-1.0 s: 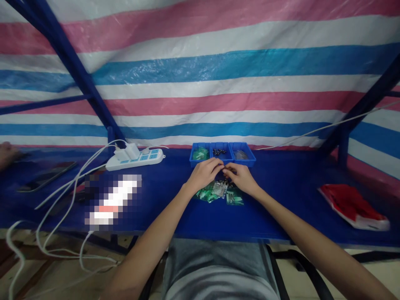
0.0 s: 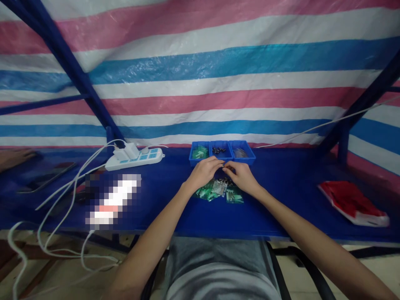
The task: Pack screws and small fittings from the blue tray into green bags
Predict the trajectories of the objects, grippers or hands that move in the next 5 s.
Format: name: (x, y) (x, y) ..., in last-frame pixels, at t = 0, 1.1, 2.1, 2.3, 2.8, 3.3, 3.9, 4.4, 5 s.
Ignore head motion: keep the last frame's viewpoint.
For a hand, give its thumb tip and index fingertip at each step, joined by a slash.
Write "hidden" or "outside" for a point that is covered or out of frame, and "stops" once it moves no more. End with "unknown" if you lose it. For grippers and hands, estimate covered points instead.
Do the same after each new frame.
left hand: (222, 165)/(226, 163) (224, 166)/(228, 163) (226, 165)/(228, 169) (224, 162)/(226, 165) (220, 164)/(223, 163) (218, 162)/(220, 161) (213, 165)/(215, 164) (210, 170)/(212, 170) (212, 173)/(214, 171)
right hand: (224, 168)/(223, 172) (226, 164)/(226, 167) (226, 166)/(225, 165) (226, 166)/(227, 165) (226, 164)/(230, 162) (226, 155)/(226, 148) (220, 177)/(220, 176) (218, 180)/(217, 178) (216, 185)/(218, 180)

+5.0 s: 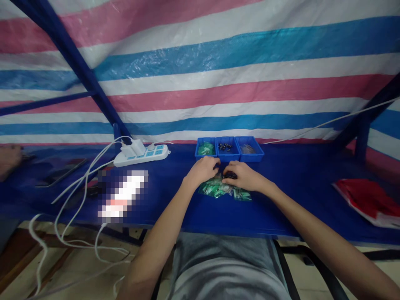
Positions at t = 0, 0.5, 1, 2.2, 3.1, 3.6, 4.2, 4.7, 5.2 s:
left hand: (217, 169)/(220, 167) (220, 171)/(219, 165) (216, 166)/(216, 167) (222, 161)/(230, 155) (224, 161)/(227, 155) (229, 166)/(230, 158) (226, 167)/(232, 152) (225, 157)/(225, 158) (226, 160)/(229, 153)
right hand: (223, 181)/(224, 177) (223, 179)/(224, 177) (224, 175)/(226, 174) (229, 159)/(229, 162) (228, 161)/(229, 163) (229, 159)/(230, 164) (234, 154)/(232, 155) (231, 159)/(230, 159) (232, 157)/(232, 159)

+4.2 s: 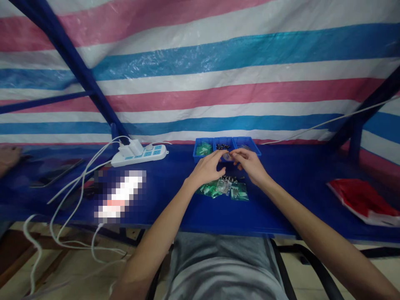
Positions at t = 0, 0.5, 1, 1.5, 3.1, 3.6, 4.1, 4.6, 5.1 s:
left hand: (224, 167)/(230, 152) (223, 157)/(223, 158) (224, 160)/(227, 153) (226, 163)/(228, 149) unknown

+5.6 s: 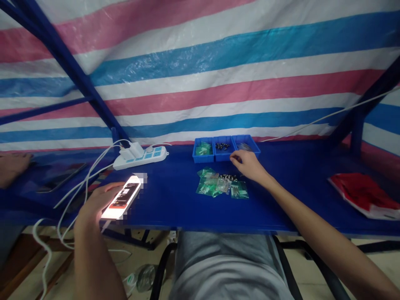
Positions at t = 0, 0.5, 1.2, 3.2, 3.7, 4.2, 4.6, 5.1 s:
right hand: (233, 159)/(230, 161) (232, 159)/(230, 161) (232, 160)/(229, 161) (231, 162)/(229, 163) (231, 161)/(229, 163) (229, 167)/(228, 166) (240, 171)/(237, 168) (244, 172)/(236, 175)

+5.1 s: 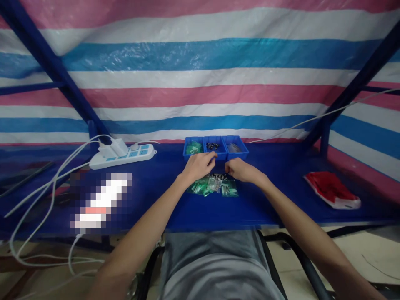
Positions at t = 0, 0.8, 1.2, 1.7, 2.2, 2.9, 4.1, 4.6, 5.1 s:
small clear plastic bag: hidden (216, 160) (217, 161) (217, 160) (218, 158) (218, 159) (218, 157) (225, 156) (228, 149)
left hand: (214, 160)/(218, 157) (217, 165)/(214, 164) (217, 164)/(215, 164) (217, 164)/(216, 162) (215, 162)/(217, 159) (218, 160)/(217, 163) (218, 159)/(217, 165) (214, 159)/(213, 162) (208, 156)/(210, 155)
right hand: (234, 172)/(227, 175) (220, 161)/(217, 162) (222, 162)/(215, 162) (221, 163)/(216, 164) (220, 161)/(217, 163) (220, 162)/(216, 162) (219, 158)/(217, 159) (220, 155)/(223, 158) (227, 152)/(224, 148)

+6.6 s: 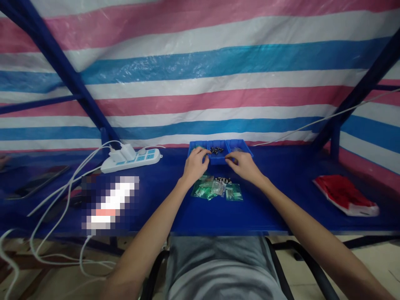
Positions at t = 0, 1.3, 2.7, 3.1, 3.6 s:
small clear plastic bag: hidden (212, 176) (219, 161) stops
left hand: (207, 156)/(212, 154) (207, 157)/(212, 156) (216, 162)/(215, 164) (215, 159)/(219, 156) (217, 161)/(219, 160)
right hand: (227, 161)/(224, 160) (214, 176)/(211, 176) (221, 162)/(221, 160) (224, 159)/(225, 159) (224, 158)/(223, 159)

